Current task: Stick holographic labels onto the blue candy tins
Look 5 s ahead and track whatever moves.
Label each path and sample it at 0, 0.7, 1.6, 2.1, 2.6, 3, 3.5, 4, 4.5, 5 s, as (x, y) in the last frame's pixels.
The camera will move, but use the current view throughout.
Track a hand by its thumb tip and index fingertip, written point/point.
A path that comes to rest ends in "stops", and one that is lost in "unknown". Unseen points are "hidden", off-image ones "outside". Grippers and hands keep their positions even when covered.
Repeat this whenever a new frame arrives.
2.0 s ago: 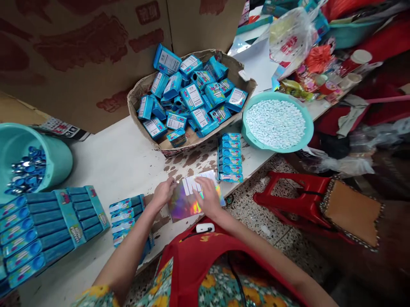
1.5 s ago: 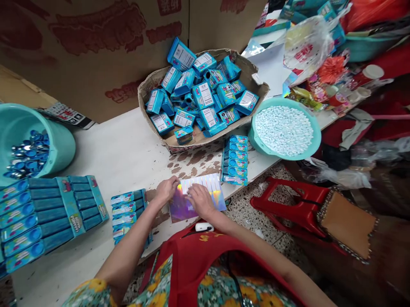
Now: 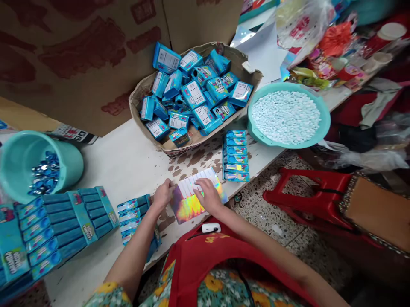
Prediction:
small holographic label: hidden (187, 192) (234, 165) stops
small holographic label: hidden hidden hidden hidden hidden (194, 184) (234, 148) stops
left hand: (173, 188)/(173, 188) (175, 184)/(174, 179) (226, 161)/(224, 157) (168, 190)/(166, 191) (167, 188)/(170, 189) (192, 185)/(193, 180) (225, 147)/(227, 146) (182, 178)/(181, 175) (165, 191)/(167, 186) (164, 191)/(166, 185)
right hand: (196, 190)/(194, 184) (189, 189)/(191, 192) (247, 154)/(249, 155) (194, 185)/(192, 180) (177, 205)/(174, 198) (200, 182)/(202, 184) (240, 146)/(241, 147) (240, 156)/(244, 150) (172, 199)/(167, 187) (176, 194)/(174, 190)

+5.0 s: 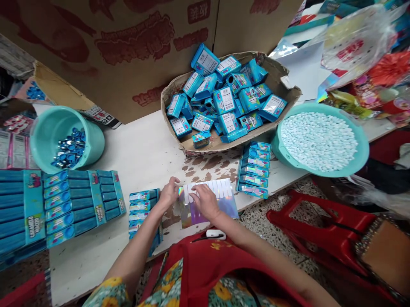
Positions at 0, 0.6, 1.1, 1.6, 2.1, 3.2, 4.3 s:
holographic label sheet: (208, 201) (209, 201) (204, 201) (204, 201) (204, 201) (205, 212) (262, 295)
small holographic label: hidden hidden (229, 181) (260, 148) (266, 149) (270, 158) (270, 158)
left hand: (177, 188)/(179, 183) (179, 186)/(181, 183) (224, 181)/(222, 186) (249, 147)/(249, 146) (233, 168)/(238, 161) (203, 197)/(202, 198) (284, 291)/(279, 284)
right hand: (190, 194)/(189, 190) (190, 202)/(188, 200) (235, 181)/(234, 184) (266, 150)/(267, 151) (274, 156)/(277, 151) (229, 232)/(234, 213) outside

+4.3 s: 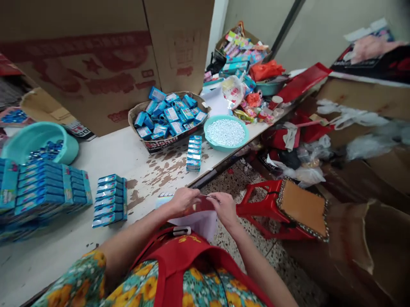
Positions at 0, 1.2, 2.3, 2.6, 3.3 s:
holographic label sheet: (192, 215) (160, 199) (162, 205) (166, 205) (166, 205)
left hand: (196, 198)/(197, 199) (141, 181)/(146, 176) (175, 172)/(174, 178) (178, 157)/(180, 156) (187, 137)/(191, 140)
right hand: (209, 198)/(208, 197) (178, 176)/(177, 178) (180, 179)/(177, 179) (191, 161)/(191, 164) (205, 143)/(206, 147)

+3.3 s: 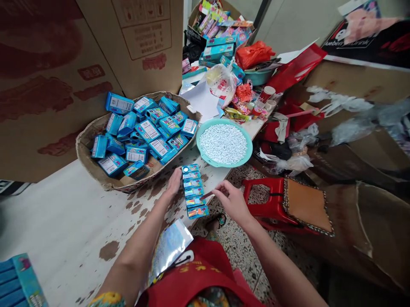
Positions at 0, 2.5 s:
pack of blue candy tins: (194, 191) (55, 306)
left hand: (180, 169)/(184, 169) (44, 278)/(65, 266)
right hand: (215, 190)/(216, 193) (41, 292)/(57, 280)

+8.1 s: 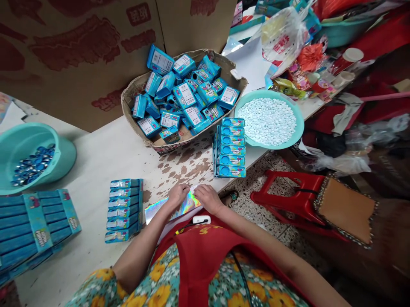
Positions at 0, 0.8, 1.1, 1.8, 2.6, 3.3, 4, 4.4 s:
holographic label sheet: (176, 207) (191, 212) (191, 212) (178, 215) (177, 208) (191, 212) (182, 216) (173, 215)
small holographic label: hidden (223, 175) (231, 169) stops
small holographic label: hidden hidden hidden hidden (197, 197) (230, 158) (232, 160) (232, 160)
left hand: (189, 190)/(190, 193) (219, 180)/(220, 178) (224, 168)/(222, 166) (182, 202)/(179, 206) (189, 189)/(191, 182) (223, 156)/(223, 155) (183, 202)/(180, 204) (179, 198)/(177, 204)
right hand: (195, 196)/(194, 196) (233, 177)/(233, 179) (238, 169)/(240, 171) (194, 197)/(190, 191) (207, 198)/(209, 201) (239, 157)/(244, 158) (218, 186)/(215, 180) (193, 205)/(180, 197)

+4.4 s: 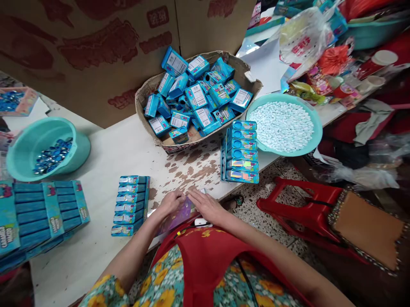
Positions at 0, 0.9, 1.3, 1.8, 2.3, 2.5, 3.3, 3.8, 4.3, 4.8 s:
holographic label sheet: (178, 215) (180, 213) (179, 210) (196, 214) (196, 214) (196, 214) (196, 214) (196, 214) (196, 214) (175, 219)
small holographic label: hidden hidden hidden (214, 186) (242, 151) (249, 152) (235, 154) (240, 155) stops
left hand: (184, 198)/(182, 204) (182, 198)/(182, 200) (182, 197)/(183, 199) (211, 188)/(211, 194) (230, 149)/(231, 146) (232, 143)/(230, 139) (231, 150)/(229, 149) (227, 151)/(224, 147) (210, 167)/(209, 160) (181, 201)/(178, 206)
right hand: (198, 206)/(186, 198) (192, 204)/(188, 191) (193, 205)/(192, 203) (221, 184)/(221, 187) (256, 149)/(256, 152) (267, 150)/(265, 150) (246, 153)/(246, 159) (252, 151)/(264, 149) (265, 163)/(280, 153) (186, 204)/(179, 196)

